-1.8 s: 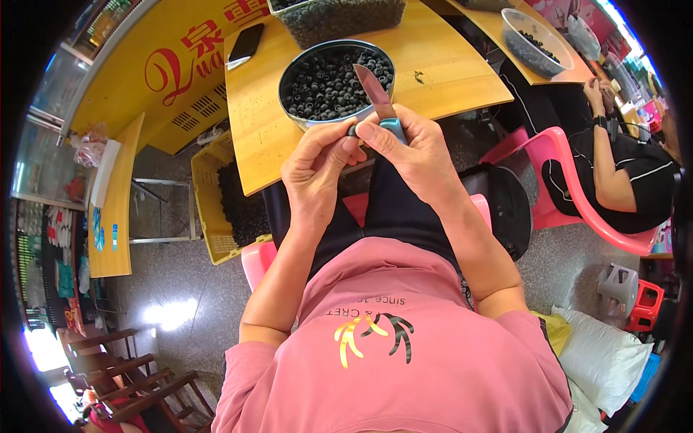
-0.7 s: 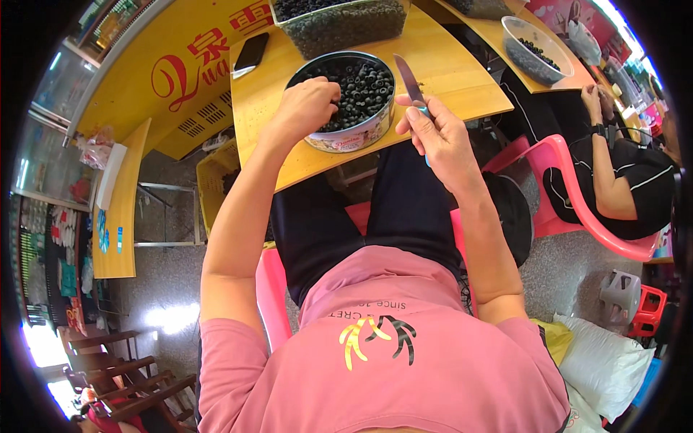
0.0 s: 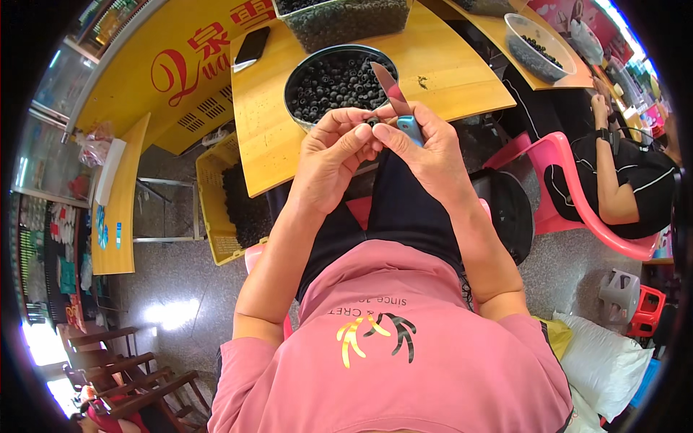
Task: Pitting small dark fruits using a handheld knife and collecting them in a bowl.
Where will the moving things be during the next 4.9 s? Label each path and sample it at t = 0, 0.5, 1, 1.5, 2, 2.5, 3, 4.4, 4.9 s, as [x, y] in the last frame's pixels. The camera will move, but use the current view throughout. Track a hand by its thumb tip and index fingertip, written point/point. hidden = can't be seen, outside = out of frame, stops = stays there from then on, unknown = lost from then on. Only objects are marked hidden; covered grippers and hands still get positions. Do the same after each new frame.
knife with blue handle: [403, 110] [400, 116] [395, 121] [370, 136] [366, 137] [367, 137] [386, 113] [427, 93] [417, 98]
small dark fruit: [371, 123] [372, 130] [371, 139] [350, 136] [352, 136] [354, 137] [356, 137] hidden hidden
left hand: [363, 125]/[366, 116] [373, 137]/[374, 122] [369, 147]/[371, 135] [346, 139]/[351, 132] [347, 139]/[351, 131] [347, 139]/[351, 129] [353, 147]/[356, 136] [322, 99]/[326, 95] [317, 98]/[321, 92]
right hand: [383, 128]/[381, 113] [383, 134]/[380, 127] [382, 133]/[379, 134] [376, 142]/[376, 129] [378, 142]/[373, 126] [378, 141]/[372, 124] [382, 124]/[382, 120] [419, 100]/[403, 88] [410, 105]/[395, 94]

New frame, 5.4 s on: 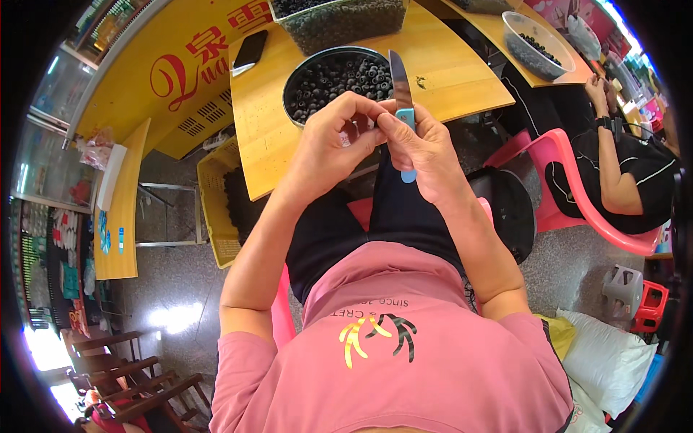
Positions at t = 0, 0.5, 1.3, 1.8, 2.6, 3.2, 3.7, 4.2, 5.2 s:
knife with blue handle: [405, 110] [399, 113] [370, 130] [368, 131] [385, 130] [429, 98] [423, 103] [395, 117] [395, 121]
small dark fruit: hidden [372, 132] [352, 126] [351, 126] [361, 143] [205, 147] hidden hidden hidden
left hand: [382, 131]/[379, 114] [376, 142]/[372, 129] [353, 134]/[350, 122] [351, 136]/[347, 122] [362, 153]/[362, 137] [214, 142]/[207, 133] [319, 92]/[318, 85] [368, 143]/[364, 120] [361, 144]/[366, 126]
right hand: [389, 117]/[379, 110] [385, 122]/[374, 111] [379, 135]/[376, 119] [378, 136]/[372, 120] [373, 139]/[359, 142] [415, 100]/[406, 111] [407, 107]/[400, 118] [382, 124]/[374, 131] [379, 128]/[371, 137]

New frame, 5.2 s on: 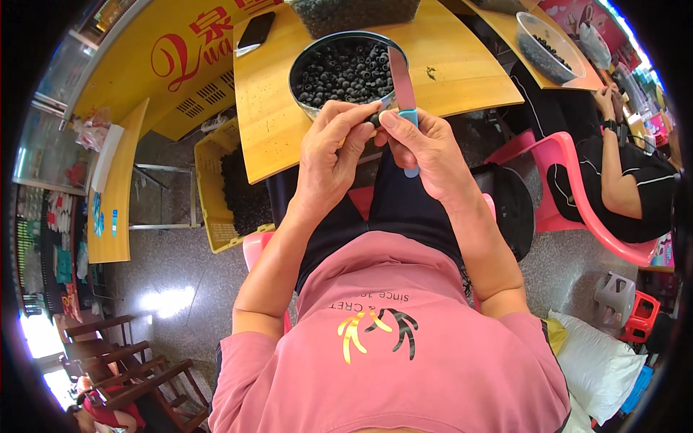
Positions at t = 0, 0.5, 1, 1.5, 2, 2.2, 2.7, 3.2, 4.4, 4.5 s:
knife with blue handle: [407, 109] [410, 108] [397, 111] [373, 121] [390, 115] [400, 115] [441, 91] [433, 96] [411, 108] [413, 109]
small dark fruit: [375, 120] [370, 124] [364, 117] [355, 118] [363, 123] [368, 127] hidden hidden hidden hidden
left hand: [370, 130]/[377, 112] [370, 134]/[372, 121] [360, 126]/[365, 115] [354, 122]/[355, 116] [359, 132]/[362, 121] [364, 138]/[366, 124] [209, 122]/[199, 112] [324, 76]/[322, 72] [375, 131]/[372, 114] [374, 131]/[371, 113]
right hand: [390, 115]/[381, 124] [381, 122]/[381, 126] [382, 122]/[378, 122] [379, 128]/[379, 114] [378, 127]/[379, 128] [380, 129]/[374, 128] [422, 95]/[411, 100] [414, 100]/[406, 104] [397, 111]/[383, 124] [398, 111]/[384, 123]

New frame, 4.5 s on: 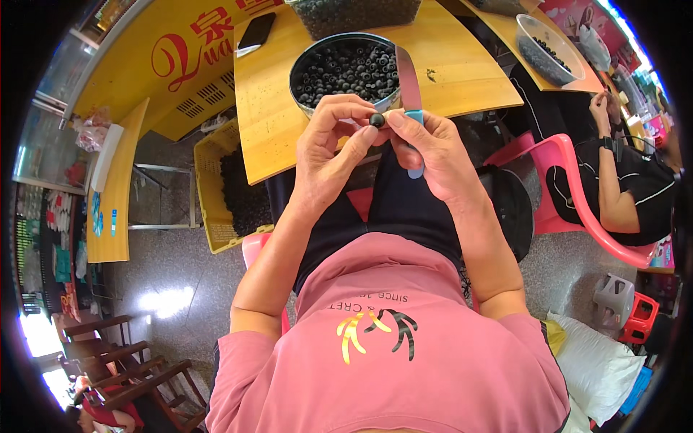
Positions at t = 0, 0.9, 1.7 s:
knife with blue handle: [414, 110] [419, 106] [373, 128]
small dark fruit: [377, 120] [378, 128] [357, 118]
left hand: [374, 132]/[371, 114] [381, 139]/[382, 122] [353, 128]/[355, 116]
right hand: [398, 113]/[384, 125] [388, 123]/[389, 123] [376, 134]/[378, 123]

